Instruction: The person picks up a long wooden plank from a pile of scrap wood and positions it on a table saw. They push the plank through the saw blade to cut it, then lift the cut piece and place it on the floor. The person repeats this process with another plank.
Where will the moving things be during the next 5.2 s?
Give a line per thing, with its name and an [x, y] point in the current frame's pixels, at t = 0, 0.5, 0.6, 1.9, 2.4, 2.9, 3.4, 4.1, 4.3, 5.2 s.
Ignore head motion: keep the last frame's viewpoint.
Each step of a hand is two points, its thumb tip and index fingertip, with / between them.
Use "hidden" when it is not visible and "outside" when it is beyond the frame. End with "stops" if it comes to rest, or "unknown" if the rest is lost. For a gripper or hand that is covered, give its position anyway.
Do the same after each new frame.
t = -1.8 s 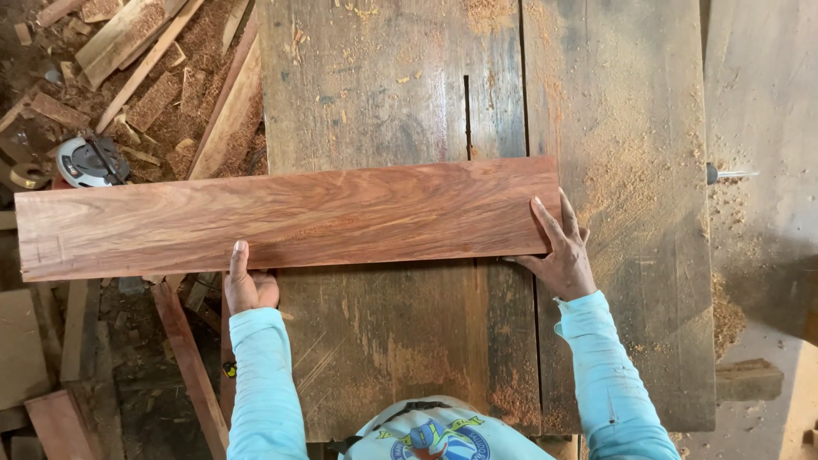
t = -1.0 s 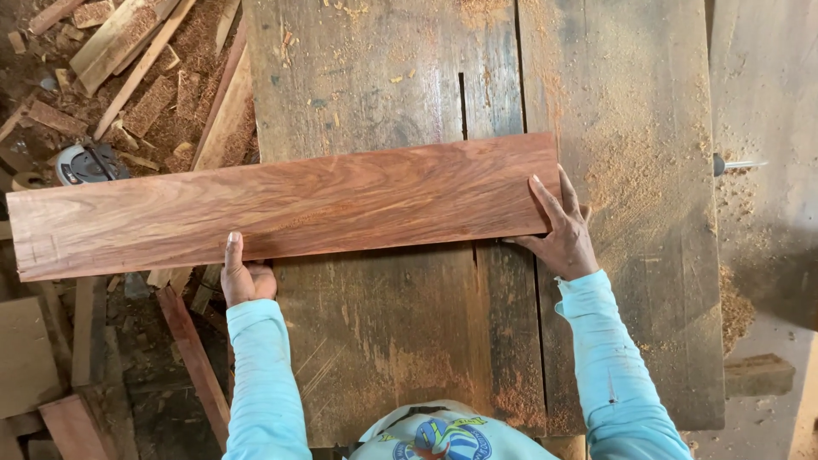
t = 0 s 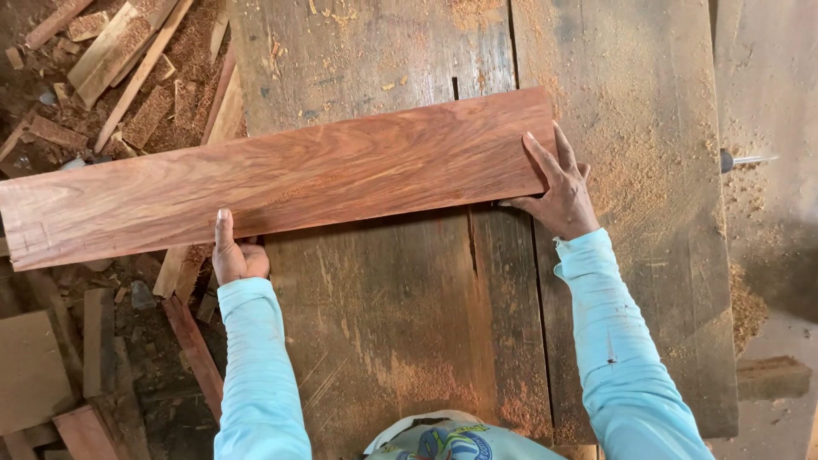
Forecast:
long reddish-brown wooden plank: [281, 181] [275, 124] [283, 116] [311, 301] [310, 297] [308, 292] [295, 278] [288, 267] [286, 260] [281, 236]
left hand: [221, 214]/[223, 210] [211, 163]/[214, 161] [208, 159]/[213, 160] [230, 332]/[233, 318] [228, 328]/[225, 319] [229, 328]/[232, 316] [228, 308]/[231, 296] [226, 295]/[225, 285] [226, 290]/[222, 280] [220, 264]/[224, 255]
right hand: [503, 207]/[528, 137] [497, 136]/[519, 54] [500, 131]/[522, 41] [517, 343]/[537, 293] [515, 344]/[534, 290] [515, 334]/[533, 279] [513, 322]/[532, 268] [510, 301]/[530, 244] [507, 296]/[528, 236] [503, 266]/[526, 207]

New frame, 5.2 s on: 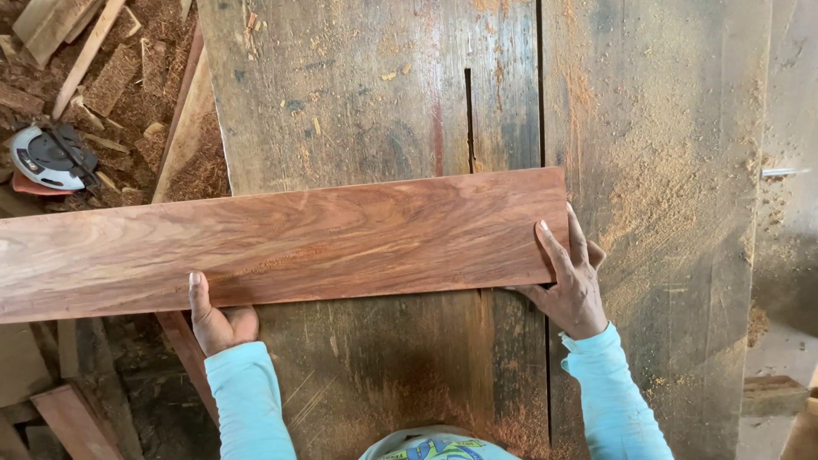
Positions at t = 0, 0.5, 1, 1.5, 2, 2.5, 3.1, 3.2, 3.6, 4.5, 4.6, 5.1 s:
long reddish-brown wooden plank: [263, 249] [263, 236] [260, 218] [253, 173] [237, 124] [251, 226] [273, 302] [279, 303] [290, 302] [259, 377] [251, 359] [269, 342]
left hand: [193, 277]/[199, 262] [192, 265]/[196, 249] [187, 245]/[192, 233] [176, 204]/[184, 191] [170, 159]/[176, 155] [180, 246]/[190, 228] [189, 339]/[197, 316] [191, 341]/[196, 320] [188, 348]/[181, 329] [201, 416]/[209, 386] [189, 391]/[198, 357] [71, 387]/[89, 348]
right hand: [510, 286]/[541, 227] [510, 271]/[540, 212] [505, 254]/[541, 189] [500, 211]/[539, 137] [498, 143]/[533, 53] [524, 253]/[574, 199] [527, 312]/[554, 282] [525, 312]/[554, 281] [532, 314]/[558, 286] [544, 377]/[572, 345] [545, 352]/[577, 314] [747, 432]/[742, 354]

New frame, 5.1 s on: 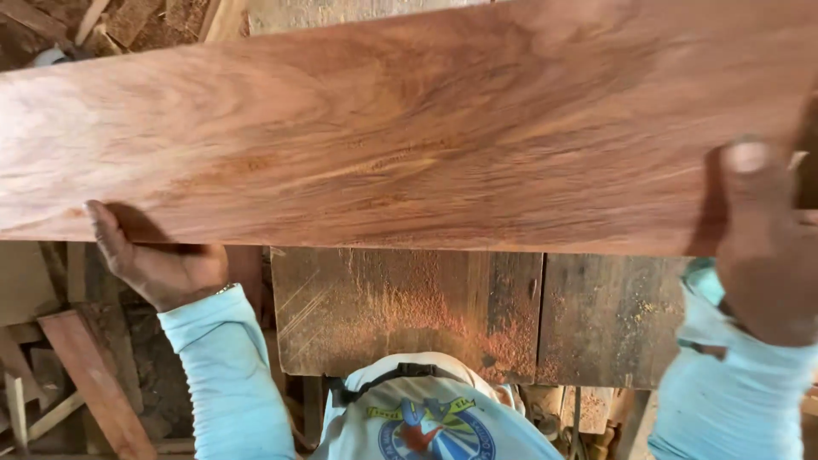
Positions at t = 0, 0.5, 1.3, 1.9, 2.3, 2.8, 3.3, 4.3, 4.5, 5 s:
long reddish-brown wooden plank: [294, 141] [282, 158] [277, 207] [307, 209] [297, 205] [297, 204] [299, 204] [293, 197] [289, 192] [280, 179]
left hand: [101, 210]/[116, 187] [115, 222]/[124, 185] [214, 239]/[214, 219] [223, 245]/[228, 233] [208, 238]/[206, 229] [215, 239]/[214, 233] [207, 242]/[206, 234] [208, 232]/[212, 224] [207, 228]/[213, 220] [205, 213]/[210, 207]
right hand: [719, 132]/[725, 117] [672, 195]/[679, 180] [554, 230]/[576, 206] [548, 235]/[575, 216] [532, 238]/[559, 213] [536, 231]/[562, 210] [536, 227]/[560, 206] [534, 213]/[558, 193] [533, 207]/[558, 187] [532, 195]/[559, 171]

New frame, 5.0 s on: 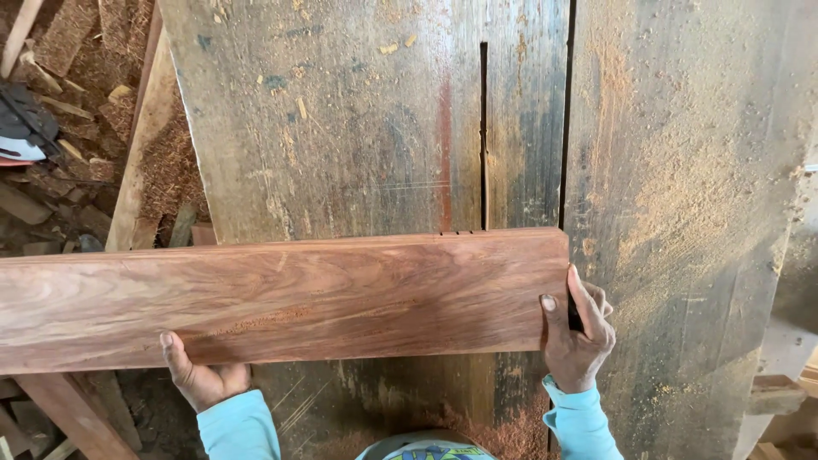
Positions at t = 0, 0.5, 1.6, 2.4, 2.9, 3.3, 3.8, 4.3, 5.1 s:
long reddish-brown wooden plank: [249, 304] [237, 296] [235, 267] [235, 240] [230, 200] [212, 136] [234, 196] outside [246, 442]
left hand: [166, 340]/[173, 314] [159, 326]/[170, 301] [150, 294]/[160, 270] [142, 271]/[155, 245] [130, 232]/[142, 208] [116, 174]/[119, 153] [108, 213]/[126, 194] [220, 454]/[226, 416] outside/[240, 432]
right hand: [543, 298]/[573, 270] [544, 283]/[573, 256] [550, 245]/[579, 217] [553, 216]/[582, 186] [555, 174]/[587, 144] [559, 95]/[589, 64] [607, 135]/[649, 64] [610, 456]/[626, 427] outside

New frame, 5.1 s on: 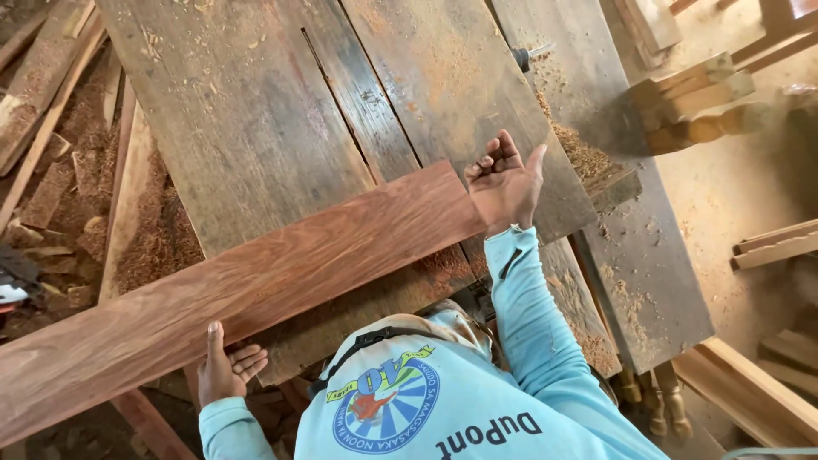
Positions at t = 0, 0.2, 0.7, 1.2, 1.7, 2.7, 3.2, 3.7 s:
long reddish-brown wooden plank: [220, 302] [215, 300] [224, 319] [224, 319] [224, 319] [224, 319] [224, 319] [217, 306]
left hand: [213, 325]/[220, 332] [225, 330]/[238, 349] [482, 260]/[477, 232] [521, 309]/[532, 295] [517, 305]/[514, 288] [415, 302]/[421, 288] [171, 396]/[177, 389] [171, 368]/[179, 359]
right hand: [546, 144]/[504, 136] [545, 141]/[496, 132] [493, 115]/[453, 117] [538, 120]/[518, 130] [514, 130]/[508, 135] [554, 161]/[542, 171] [491, 170]/[490, 173] [427, 171]/[432, 166]

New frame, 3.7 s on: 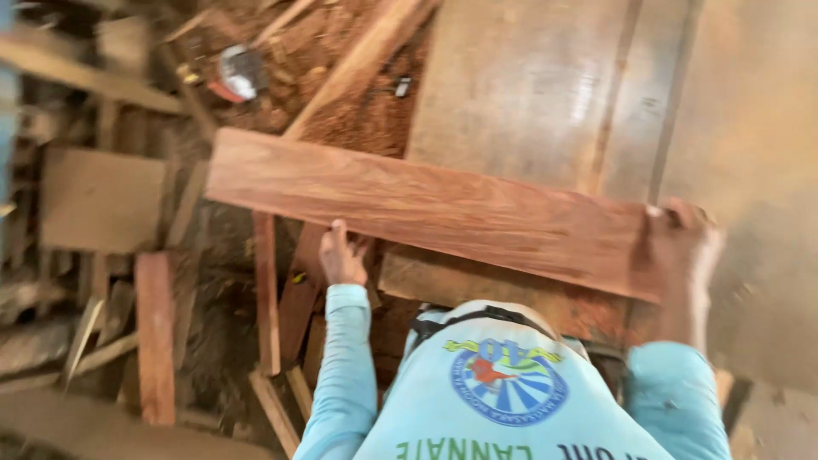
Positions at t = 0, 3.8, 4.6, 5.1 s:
long reddish-brown wooden plank: [428, 211] [410, 234] stops
left hand: [337, 223]/[340, 219] [377, 385]/[363, 373] [411, 373]/[419, 369] [426, 396]/[426, 398]
right hand: [659, 211]/[668, 209] outside unknown

